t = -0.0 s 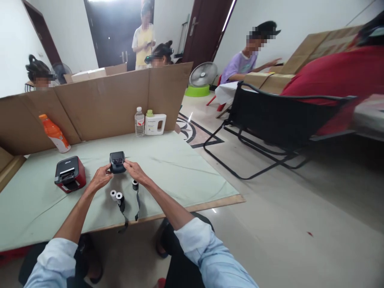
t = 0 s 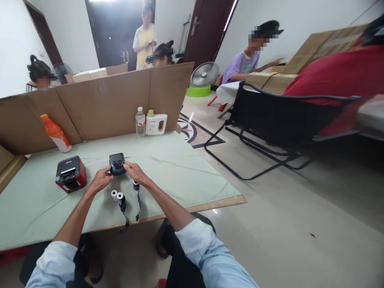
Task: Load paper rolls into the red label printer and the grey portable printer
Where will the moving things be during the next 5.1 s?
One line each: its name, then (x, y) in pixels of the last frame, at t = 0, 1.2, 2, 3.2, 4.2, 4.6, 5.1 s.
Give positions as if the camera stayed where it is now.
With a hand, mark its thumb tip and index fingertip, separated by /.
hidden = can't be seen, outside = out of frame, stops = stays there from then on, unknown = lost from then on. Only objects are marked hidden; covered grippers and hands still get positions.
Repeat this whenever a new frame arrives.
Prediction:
grey portable printer: (118, 164) (114, 172) (115, 171) stops
left hand: (111, 177)/(116, 169) (114, 184)/(112, 174) (108, 171)/(111, 171) (109, 169)/(110, 161) (110, 169)/(110, 161) (110, 168)/(111, 158) (110, 156)/(112, 157)
right hand: (123, 164)/(122, 169) (124, 179)/(123, 171) stops

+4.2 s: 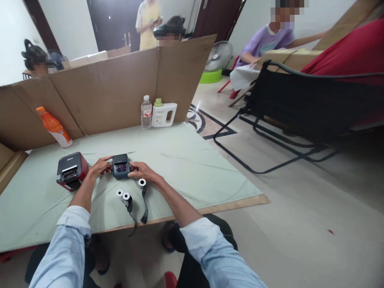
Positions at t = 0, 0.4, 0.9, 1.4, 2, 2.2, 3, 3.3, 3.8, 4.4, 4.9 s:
thin dark paper roll: hidden hidden (120, 164) (120, 164) (118, 158) (120, 158) (127, 168) (130, 172) (151, 172) (152, 192) (147, 190)
left hand: (113, 166)/(113, 156) (113, 165)/(114, 154) (113, 152)/(115, 153) (111, 162)/(113, 155) (116, 157)/(116, 162) (118, 158)/(117, 161) (122, 169)/(123, 170) (126, 172)/(129, 172) (145, 170)/(149, 172) (149, 191)/(154, 195) (114, 193)/(126, 181)
right hand: (128, 175)/(128, 170) (127, 175)/(130, 171) (127, 176)/(128, 170) (125, 170)/(121, 161) (120, 162)/(118, 158) (122, 161)/(120, 158) (133, 170)/(129, 173) (141, 183)/(138, 170) (134, 191)/(133, 185) (164, 187)/(165, 194) (155, 181)/(153, 184)

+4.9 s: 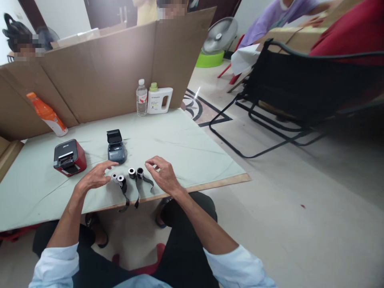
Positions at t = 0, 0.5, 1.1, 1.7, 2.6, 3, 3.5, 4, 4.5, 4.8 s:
white paper roll with dark tail: (115, 177) (104, 177) (108, 161) (110, 156) (115, 145) (115, 145) (114, 145) (115, 148) stops
left hand: (109, 176)/(120, 165) (103, 181)/(109, 176) (109, 166)/(110, 159) (104, 161)/(107, 156) (108, 150)/(112, 146) (107, 150)/(111, 146) (107, 148)/(112, 144) (109, 149)/(115, 147) (108, 142)/(108, 133) (105, 145)/(110, 134)
right hand: (146, 164)/(145, 167) (133, 166)/(130, 169) (109, 170)/(112, 157) (115, 165)/(115, 165) (120, 156)/(114, 155) (119, 156)/(114, 154) (118, 156)/(115, 154) (120, 154)/(116, 154) (121, 157)/(116, 156) (121, 161)/(116, 157)

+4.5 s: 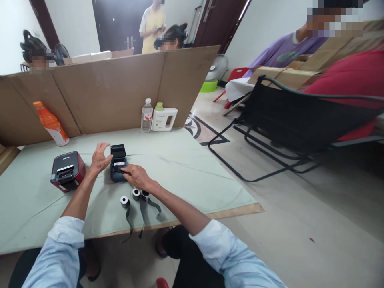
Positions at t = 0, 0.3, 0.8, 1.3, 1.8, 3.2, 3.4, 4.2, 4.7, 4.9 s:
grey portable printer: (119, 168) (119, 169) (119, 170) (119, 170) (118, 171) (119, 169) (119, 169) (145, 156) (152, 156) (152, 157)
left hand: (112, 156)/(113, 147) (109, 159)/(115, 147) (109, 166)/(118, 160) (110, 167)/(118, 161) (112, 170)/(118, 163) (117, 182)/(117, 162) (116, 182)/(117, 163) (137, 168)/(140, 151) (144, 168)/(148, 151) (143, 168)/(149, 152)
right hand: (125, 174)/(119, 171) (124, 178)/(119, 173) (123, 178)/(121, 177) (121, 173)/(119, 168) (120, 163)/(119, 165) (125, 175)/(121, 167) (127, 172)/(125, 164) (148, 158)/(147, 158) (154, 157)/(156, 155) (155, 158)/(158, 156)

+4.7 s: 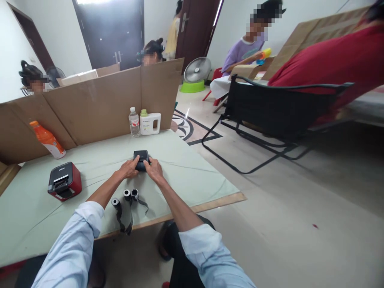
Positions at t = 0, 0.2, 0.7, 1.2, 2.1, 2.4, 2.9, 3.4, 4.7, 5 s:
red and black label printer: (65, 182) (65, 182) (65, 182) (63, 187) (99, 178) (100, 177) stops
left hand: (136, 172)/(138, 155) (134, 172)/(139, 157) (64, 169)/(58, 159) (59, 188)/(57, 186) (104, 187)/(98, 173) (102, 189)/(97, 174) (96, 190)/(95, 179) (97, 188)/(95, 179) (95, 185)/(95, 170) (91, 170)/(96, 159)

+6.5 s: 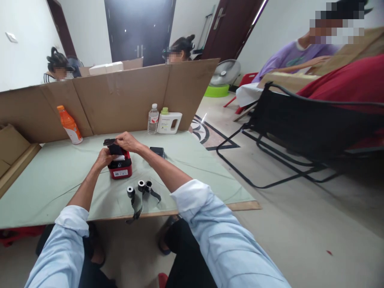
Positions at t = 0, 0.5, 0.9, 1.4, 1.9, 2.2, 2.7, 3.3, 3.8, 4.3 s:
paper roll with long black tail: (131, 191) (131, 191) hidden hidden hidden hidden (133, 188) (118, 189) (116, 189) (107, 185)
white paper roll with wide dark tail: (118, 157) (109, 150) (99, 180) (132, 171) (163, 187) (164, 184) (153, 185) (139, 185) stops
left hand: (120, 156)/(118, 154) (111, 149)/(112, 149) (93, 178)/(101, 177) (128, 169)/(136, 171) (161, 185)/(166, 184) (147, 188)/(150, 172) (136, 190)/(139, 181) (119, 191)/(123, 185) (115, 190)/(121, 183) (106, 187)/(112, 183)
right hand: (114, 141)/(120, 146) (111, 135)/(108, 139) (119, 198)/(108, 198) (143, 206)/(134, 199) (175, 211)/(166, 205) (186, 205)/(175, 187) (149, 188)/(146, 182) (137, 186)/(135, 179) (139, 180)/(137, 175) (132, 179)/(128, 175)

